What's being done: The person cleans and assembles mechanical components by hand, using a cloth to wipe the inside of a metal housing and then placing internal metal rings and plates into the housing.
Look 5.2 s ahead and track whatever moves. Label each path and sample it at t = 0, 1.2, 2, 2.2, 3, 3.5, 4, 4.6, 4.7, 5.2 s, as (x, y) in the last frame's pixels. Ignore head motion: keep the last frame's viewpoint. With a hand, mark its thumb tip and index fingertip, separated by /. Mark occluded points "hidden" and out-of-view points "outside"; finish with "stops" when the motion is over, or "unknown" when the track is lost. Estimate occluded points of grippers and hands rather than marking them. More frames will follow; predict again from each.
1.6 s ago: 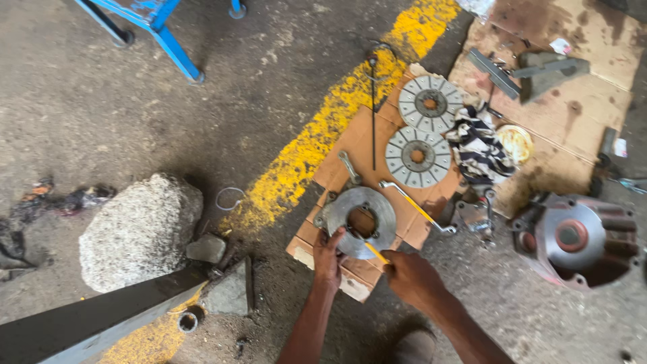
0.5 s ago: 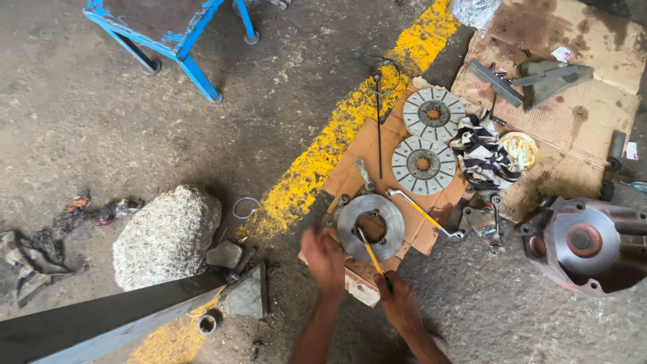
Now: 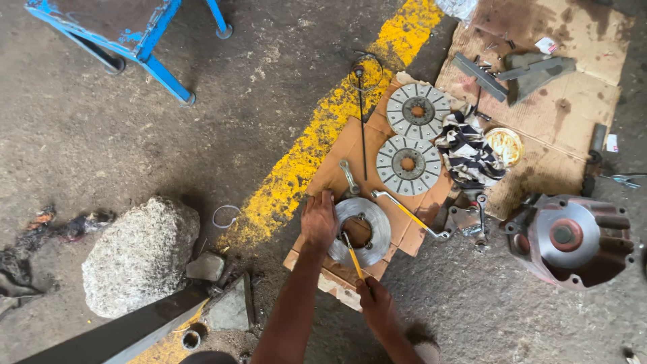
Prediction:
green-handled yellow screwdriver: (357, 266) (390, 258) (313, 284) stops
black and white striped cloth: (468, 152) (468, 152) (468, 152) (468, 152) (499, 208) (434, 274) (417, 291) (423, 304) (421, 306) (393, 272)
reddish cast metal housing: (569, 240) (569, 240) (569, 240) (569, 240) (569, 240) (576, 236) (557, 232) (507, 300) (511, 301) (515, 308)
steel ring plate assembly with links: (357, 232) (359, 229) (375, 236) stops
left hand: (332, 197)/(330, 194) (332, 197)/(329, 192) (437, 209)/(437, 194) (453, 211)/(460, 194) (583, 266)/(582, 240) (521, 286)/(509, 266) (485, 299)/(481, 280) (489, 294)/(463, 285) (484, 294)/(468, 298) (423, 252)/(415, 250)
right hand: (361, 279)/(361, 288) (382, 276)/(383, 264) (376, 304)/(380, 305) (509, 264)/(485, 256) (595, 234)/(553, 214) (551, 242)/(610, 227) (561, 253)/(555, 243) (495, 341)/(498, 320) (505, 329)/(507, 310) (440, 325)/(429, 299)

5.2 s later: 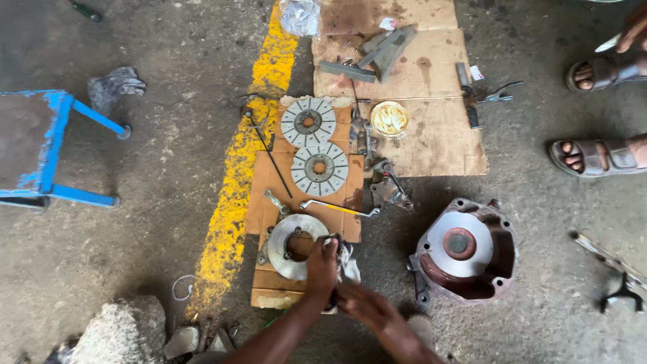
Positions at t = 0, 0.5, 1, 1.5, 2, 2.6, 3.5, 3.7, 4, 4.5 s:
black and white striped cloth: (344, 267) (373, 282) (335, 313) stops
steel ring plate assembly with links: (298, 247) (298, 247) (294, 240) (314, 253) (430, 271) (487, 235) (471, 236) (471, 246) (464, 233) (469, 249)
left hand: (334, 239)/(334, 239) (338, 257)/(338, 260) (261, 239)/(253, 240) (281, 255)/(277, 268) (404, 199)/(405, 200) (464, 280)/(461, 271) (439, 290)/(433, 287) (423, 262)/(419, 264) (412, 255)/(398, 248) (424, 277)/(416, 284)
right hand: (352, 295)/(348, 277) (362, 251)/(360, 254) (272, 264)/(282, 239) (288, 237)/(296, 242) (431, 260)/(423, 253) (475, 244)/(471, 230) (464, 254)/(443, 241) (477, 267)/(451, 256) (446, 274)/(457, 237) (442, 271)/(458, 261)

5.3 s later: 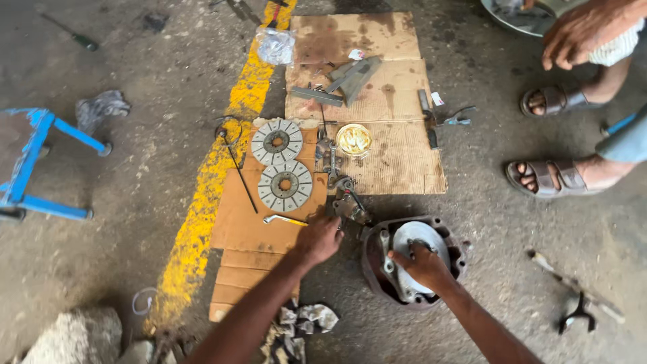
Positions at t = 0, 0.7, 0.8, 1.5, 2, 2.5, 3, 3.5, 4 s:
dark metal lever and rod linkage: (351, 204) (356, 198) (352, 191) (322, 226) (309, 240) (312, 264) (304, 241) (306, 252) (298, 254)
small dark cover with rubber boot: hidden hidden hidden (337, 249) (326, 262) (339, 275) (330, 244) (328, 263) (314, 266)
left hand: (344, 232)/(337, 222) (348, 209)/(346, 208) (350, 203)/(346, 197) (314, 223)/(317, 227) (281, 229)/(274, 215) (315, 290)/(310, 251) (306, 245)/(298, 244) (305, 249)/(297, 255) (291, 247)/(291, 240)
right hand: (392, 258)/(408, 252) (393, 202)/(396, 200) (391, 197)/(391, 191) (336, 232)/(330, 238) (319, 244)/(321, 260) (322, 246)/(325, 253) (325, 253)/(323, 244) (321, 256)/(317, 256) (307, 268)/(306, 261)

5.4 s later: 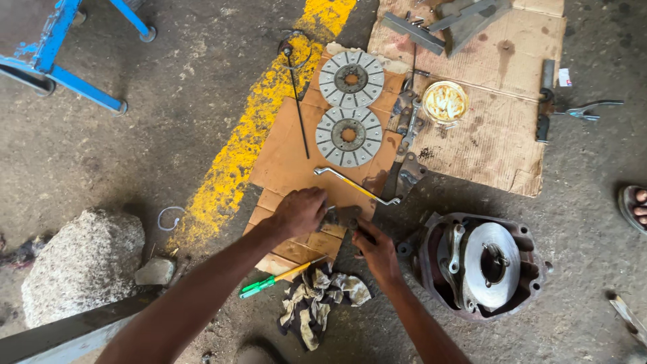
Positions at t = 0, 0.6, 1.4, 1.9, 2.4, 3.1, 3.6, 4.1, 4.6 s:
reddish cast metal housing: (477, 265) (477, 265) (477, 265) (477, 265) (477, 265) (486, 269) (482, 272) (486, 271) (490, 280)
dark metal lever and rod linkage: (340, 216) (322, 219) stops
small dark cover with rubber boot: (362, 235) (360, 244) (385, 256) (405, 275) (413, 279) (411, 276) (411, 271) (407, 264) (412, 267)
left hand: (325, 208)/(321, 202) (324, 231)/(338, 213) (379, 252)/(380, 246) (409, 279)/(401, 269) (413, 278)/(409, 277) (420, 278)/(410, 278) (418, 279)/(416, 277) (417, 276)/(414, 247) (428, 282)/(414, 247)
right hand: (357, 235)/(358, 219) (354, 236)/(358, 228) (463, 263)/(451, 240) (489, 270)/(494, 257) (492, 263)/(497, 251) (540, 274)/(563, 261) (533, 250)/(536, 253) (466, 282)/(492, 259) (466, 277)/(507, 244)

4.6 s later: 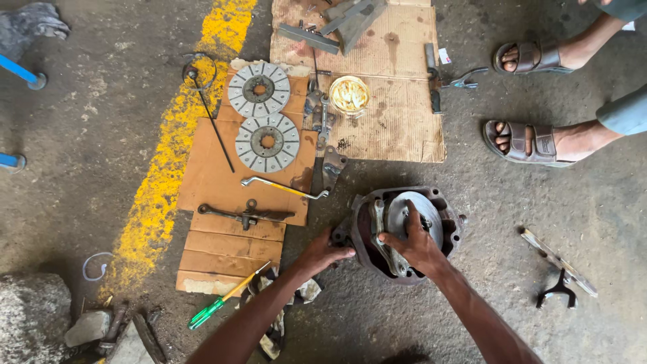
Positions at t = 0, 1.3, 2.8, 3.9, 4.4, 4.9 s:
left hand: (355, 251)/(341, 225) (338, 255)/(337, 253) (341, 247)/(341, 263) (368, 248)/(371, 231) (371, 244)/(373, 230) (378, 260)/(378, 234)
right hand: (383, 237)/(413, 201) (378, 244)/(401, 207) (380, 242)/(406, 203) (381, 246)/(402, 199) (386, 254)/(400, 206) (384, 253)/(399, 203)

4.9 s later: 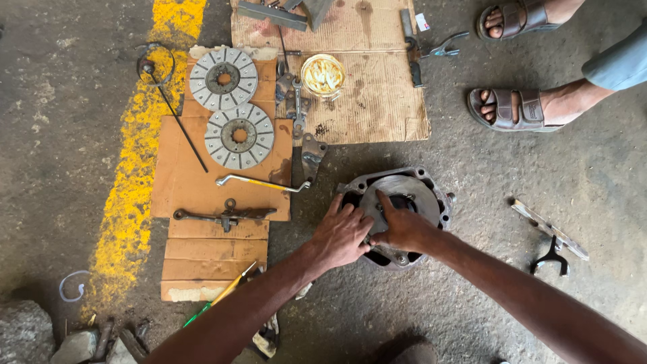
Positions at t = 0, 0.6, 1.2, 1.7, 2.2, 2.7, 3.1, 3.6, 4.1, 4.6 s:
steel ring plate assembly with links: (399, 210) (402, 209) (406, 209) (401, 209) (404, 211) (401, 215) (399, 212) (400, 218) (403, 222) (405, 223)
left hand: (366, 250)/(363, 222) (362, 244)/(358, 222) (331, 247)/(318, 239) (336, 253)/(321, 242) (335, 245)/(328, 257) (334, 250)/(320, 247) (335, 253)/(333, 248) (332, 251)/(334, 251) stops
right hand: (371, 243)/(382, 189) (370, 244)/(378, 190) (370, 248)/(362, 231) (372, 252)/(355, 228) (372, 247)/(358, 224) (428, 262)/(400, 224) (426, 251)/(405, 227) (417, 245)/(398, 219) (407, 254)/(403, 220) (404, 257)/(399, 226)

